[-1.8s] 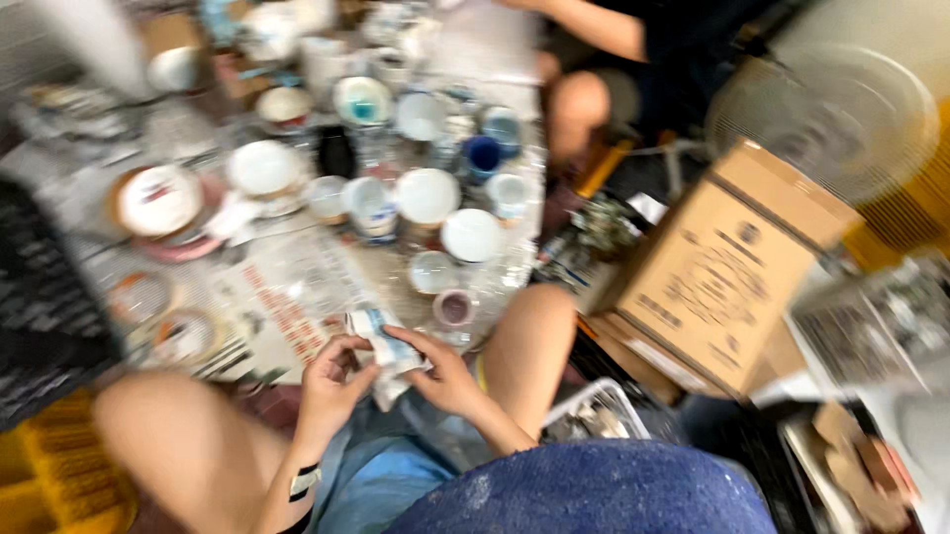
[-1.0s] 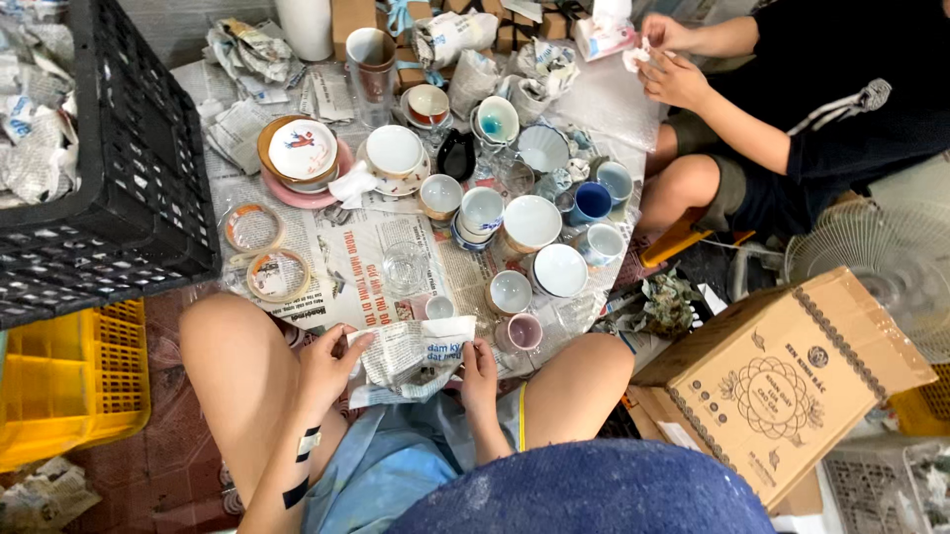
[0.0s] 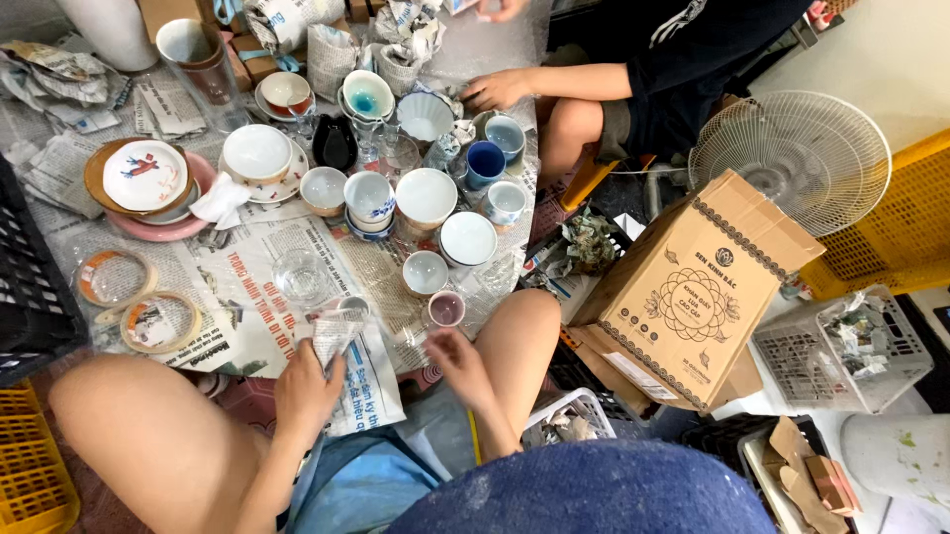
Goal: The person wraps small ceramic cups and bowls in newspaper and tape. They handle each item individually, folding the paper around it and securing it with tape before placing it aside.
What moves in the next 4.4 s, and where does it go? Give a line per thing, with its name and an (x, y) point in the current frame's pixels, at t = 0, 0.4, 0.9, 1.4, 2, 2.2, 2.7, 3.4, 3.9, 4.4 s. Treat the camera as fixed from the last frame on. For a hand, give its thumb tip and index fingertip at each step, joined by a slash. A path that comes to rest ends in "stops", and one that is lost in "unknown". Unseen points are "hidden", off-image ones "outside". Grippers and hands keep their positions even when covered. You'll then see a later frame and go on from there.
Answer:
newspaper sheet with blue headline: (353, 371) (328, 380) (302, 384) (315, 380) (332, 369) (335, 369) (348, 376) (367, 368) stops
small white ceramic cup: (353, 307) (353, 307) (353, 307) (371, 311) (371, 314) (358, 326) (341, 363) (299, 363) (311, 358) (303, 364)
left hand: (342, 360)/(316, 353) (289, 371)/(267, 355) (356, 391)/(340, 347) (376, 384)/(362, 337) (356, 372)/(331, 332) (351, 365)/(325, 328) (335, 371)/(306, 337) (298, 350)/(300, 339) (317, 352)/(305, 338) (310, 351)/(302, 337)
right hand: (428, 351)/(427, 341) (371, 365)/(375, 339) (373, 357)/(389, 321) (375, 323)/(385, 313) (375, 331)/(386, 322) (368, 339)/(380, 326) (354, 349)/(374, 334) (315, 356)/(345, 336) (335, 341)/(343, 337) (332, 359)/(336, 341)

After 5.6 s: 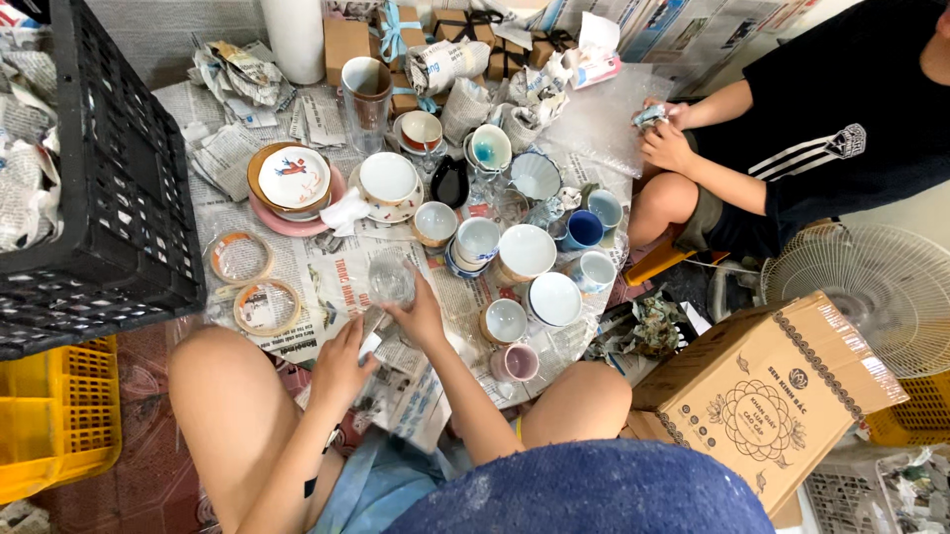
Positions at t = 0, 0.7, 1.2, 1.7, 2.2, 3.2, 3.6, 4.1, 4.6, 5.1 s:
newspaper sheet with blue headline: (401, 378) (394, 384) (392, 385) hidden hidden (409, 341) (414, 340) (400, 348) stops
small white ceramic cup: (368, 346) (400, 334) (400, 337) (540, 417) (569, 428) (456, 326) (418, 292) stops
clear glass cup: (390, 280) (382, 256) stops
left hand: (372, 359)/(359, 317) (398, 347)/(395, 306) (394, 351)/(405, 308) (525, 431)/(567, 383) (554, 443)/(581, 408) (411, 310)/(425, 273) (396, 326)/(400, 292) (385, 341)/(383, 320) (401, 345)/(400, 336) (406, 306)/(416, 278)
right hand: (379, 306)/(407, 261) (412, 328)/(413, 316) (434, 349)/(438, 331) (651, 481)/(651, 473) (640, 489)/(645, 483) (479, 301)/(480, 285) (421, 316)/(422, 291) (414, 326)/(423, 312) (426, 325)/(428, 313) (430, 328)/(428, 311)

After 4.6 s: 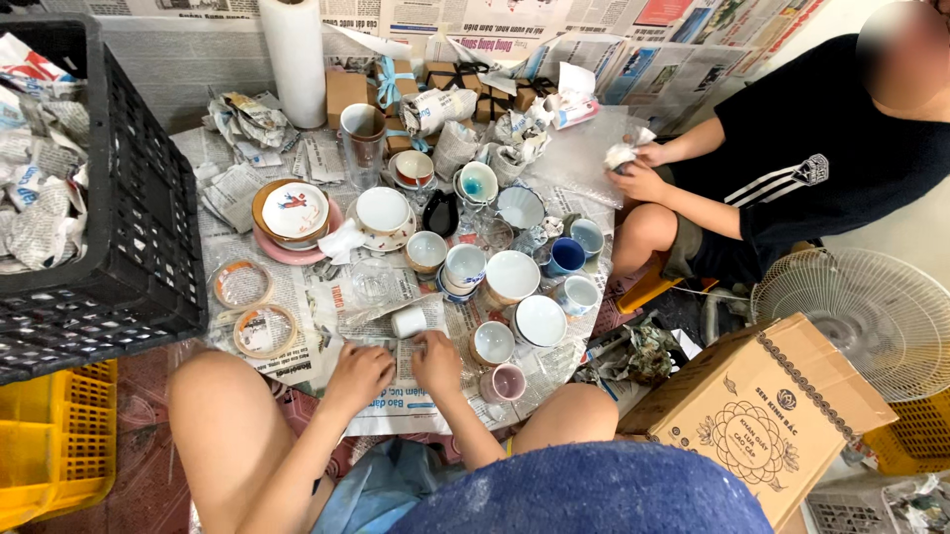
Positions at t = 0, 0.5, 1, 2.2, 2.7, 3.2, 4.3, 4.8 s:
small white ceramic cup: (408, 320) (411, 316) (412, 320) (399, 329) (400, 329) (398, 329) (394, 335) (396, 340)
left hand: (392, 369)/(391, 360) (398, 330)/(407, 303) (394, 342)/(402, 326) (386, 340)/(392, 310) (398, 342)/(397, 314) (400, 345)/(390, 338) (394, 349)/(390, 318) (390, 356)/(389, 322)
right hand: (418, 349)/(419, 337) (422, 352)/(420, 336) (430, 335)/(427, 320) (412, 334)/(414, 322) (415, 337)/(403, 305) (410, 339)/(415, 326) (405, 349)/(409, 324) (406, 357)/(410, 335)

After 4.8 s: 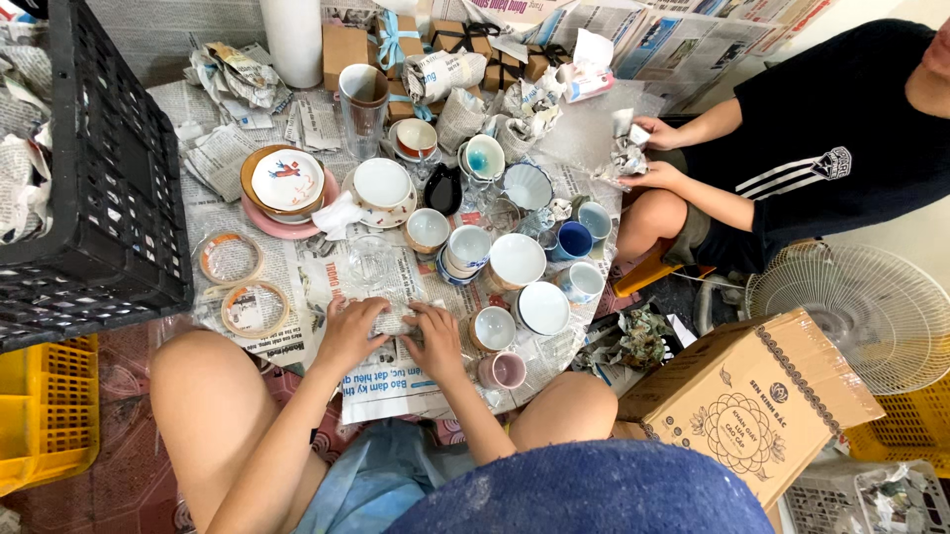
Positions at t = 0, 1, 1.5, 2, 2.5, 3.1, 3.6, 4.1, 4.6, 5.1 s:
right hand: (402, 341)/(408, 318) (400, 345)/(398, 306) (398, 345)/(415, 301) stops

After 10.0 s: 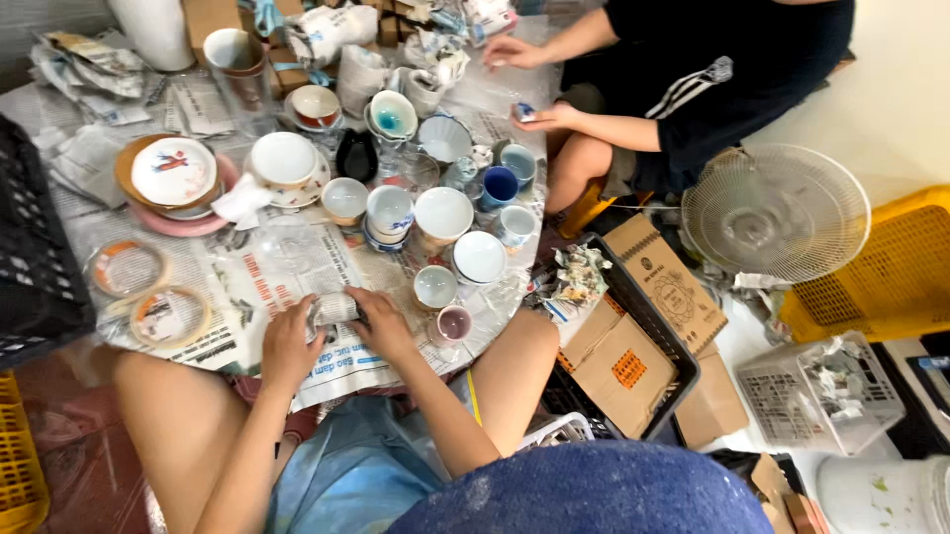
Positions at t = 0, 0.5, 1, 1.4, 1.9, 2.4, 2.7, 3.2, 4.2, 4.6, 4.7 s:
small white ceramic cup: (335, 309) (339, 308) (335, 313) (336, 312) (336, 312) (341, 320) (339, 329) stops
left hand: (324, 329)/(312, 293) (327, 327)/(318, 294) (326, 327)/(312, 300) (323, 332)/(316, 322) (318, 331)/(310, 317) (321, 344)/(316, 331) (314, 346)/(313, 310) (330, 360)/(314, 331) (329, 354)/(322, 318) stops
right hand: (350, 325)/(349, 288) (350, 323)/(350, 286) (349, 325)/(349, 294) (355, 324)/(361, 307) (357, 323)/(363, 308) (362, 330)/(365, 311) (351, 341)/(356, 310) (348, 355)/(338, 322) (389, 324)/(392, 297) (369, 339)/(386, 300) (374, 337)/(392, 301)

